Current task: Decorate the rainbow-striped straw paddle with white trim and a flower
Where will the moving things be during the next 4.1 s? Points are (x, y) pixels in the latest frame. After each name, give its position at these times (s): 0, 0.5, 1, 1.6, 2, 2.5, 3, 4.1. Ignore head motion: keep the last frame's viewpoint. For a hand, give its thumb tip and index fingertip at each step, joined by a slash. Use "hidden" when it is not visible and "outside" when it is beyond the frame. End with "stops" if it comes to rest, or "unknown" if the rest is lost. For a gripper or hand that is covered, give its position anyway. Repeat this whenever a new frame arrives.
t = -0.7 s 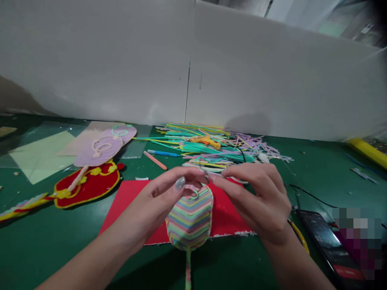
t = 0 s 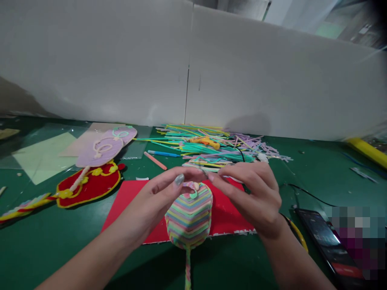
small pastel flower: (191, 189) (191, 189) (191, 189) (201, 175) (222, 173) (211, 183) hidden hidden
small white trim strip: (207, 173) hidden hidden hidden hidden hidden (192, 177) (184, 186)
left hand: (182, 178)/(198, 174) (183, 202)/(197, 189) (173, 235)/(189, 220) (171, 227)/(185, 208) (166, 197)/(177, 192) (173, 168)/(191, 174) (174, 184)/(189, 177) (176, 186)/(186, 194)
right hand: (219, 182)/(209, 182) (224, 182)/(213, 179) (194, 203)/(191, 186) (209, 178)/(205, 174) (227, 171)/(226, 172) (214, 178)/(213, 179) (196, 177)/(193, 183) (194, 185)/(191, 186)

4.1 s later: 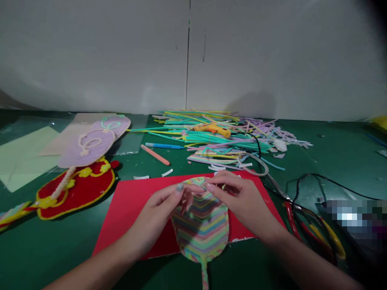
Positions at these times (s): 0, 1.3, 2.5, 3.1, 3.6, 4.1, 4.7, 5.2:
left hand: (184, 189)/(197, 197) (193, 189)/(191, 194) (195, 176)/(192, 174) (194, 188)/(206, 182) (205, 195)/(206, 184) (200, 185)/(197, 183) (190, 192)/(188, 193) (190, 191)/(182, 189)
right hand: (208, 186)/(204, 187) (221, 204)/(209, 200) (213, 207)/(207, 201) (220, 197)/(210, 188) (218, 187)/(212, 181) (219, 188)/(211, 180) (217, 195)/(207, 189) (213, 198)/(205, 192)

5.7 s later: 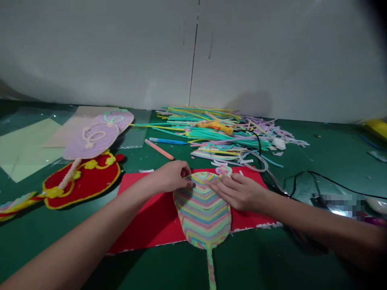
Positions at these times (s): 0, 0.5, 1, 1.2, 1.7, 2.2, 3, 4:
left hand: (194, 185)/(189, 177) (195, 186)/(190, 177) (196, 186)/(193, 178) (197, 187)/(193, 178) (198, 185)/(193, 177) (199, 186)/(195, 177) (198, 188)/(195, 178) (201, 188)/(201, 182)
right hand: (221, 189)/(209, 184) (229, 193)/(217, 184) (225, 182)/(223, 167) (219, 177)/(220, 162) (219, 181)/(211, 170) (216, 187)/(211, 167) (214, 187)/(211, 169) (213, 187)/(210, 167)

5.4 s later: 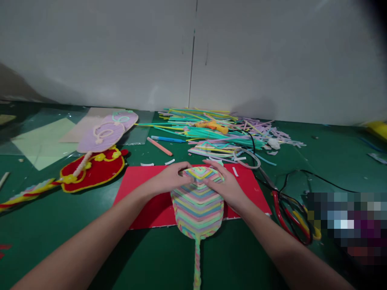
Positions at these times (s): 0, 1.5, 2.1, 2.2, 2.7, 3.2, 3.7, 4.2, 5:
right hand: (204, 180)/(204, 162) (205, 179)/(205, 161) (206, 178)/(206, 160) (206, 178)/(206, 160) (205, 178)/(205, 161) (205, 179)/(205, 161) (205, 179)/(205, 161) (207, 179)/(206, 160) (209, 172)/(205, 163)

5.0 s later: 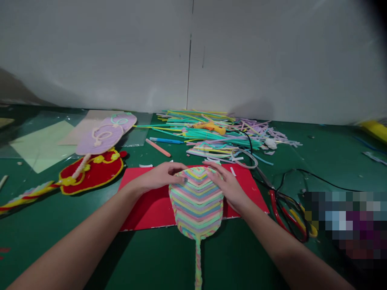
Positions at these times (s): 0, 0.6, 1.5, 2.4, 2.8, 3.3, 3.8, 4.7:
small pastel flower: hidden (215, 168) (213, 158) (195, 179) (193, 183) (195, 186) (196, 181) (203, 171)
left hand: (189, 180)/(193, 175) (186, 187)/(192, 180) (182, 160)/(184, 165) (191, 172)/(192, 174) (190, 172)/(190, 172) (192, 174)/(194, 175) (193, 169)/(195, 172) (192, 172)/(195, 169)
right hand: (207, 172)/(204, 164) (217, 169)/(220, 166) (225, 161)/(222, 160) (206, 175)/(200, 171) (205, 180)/(199, 177) (209, 185)/(200, 182) (209, 180)/(203, 178) (208, 177)/(211, 177)

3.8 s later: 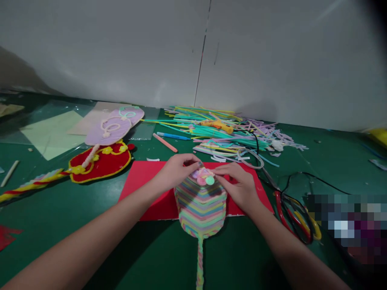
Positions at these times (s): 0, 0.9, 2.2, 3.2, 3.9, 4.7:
small pastel flower: (204, 176) (211, 167) (208, 171) (200, 180) (203, 180) (203, 184)
left hand: (201, 164)/(202, 168) (201, 167)/(203, 165) (197, 170)/(198, 170) (193, 169)/(199, 169) (203, 183)/(208, 173) (204, 175)/(203, 171)
right hand: (217, 176)/(211, 174) (216, 173)/(218, 174) (217, 175)/(217, 174) (218, 186)/(208, 182) (217, 181)/(209, 179) (210, 177)/(208, 167)

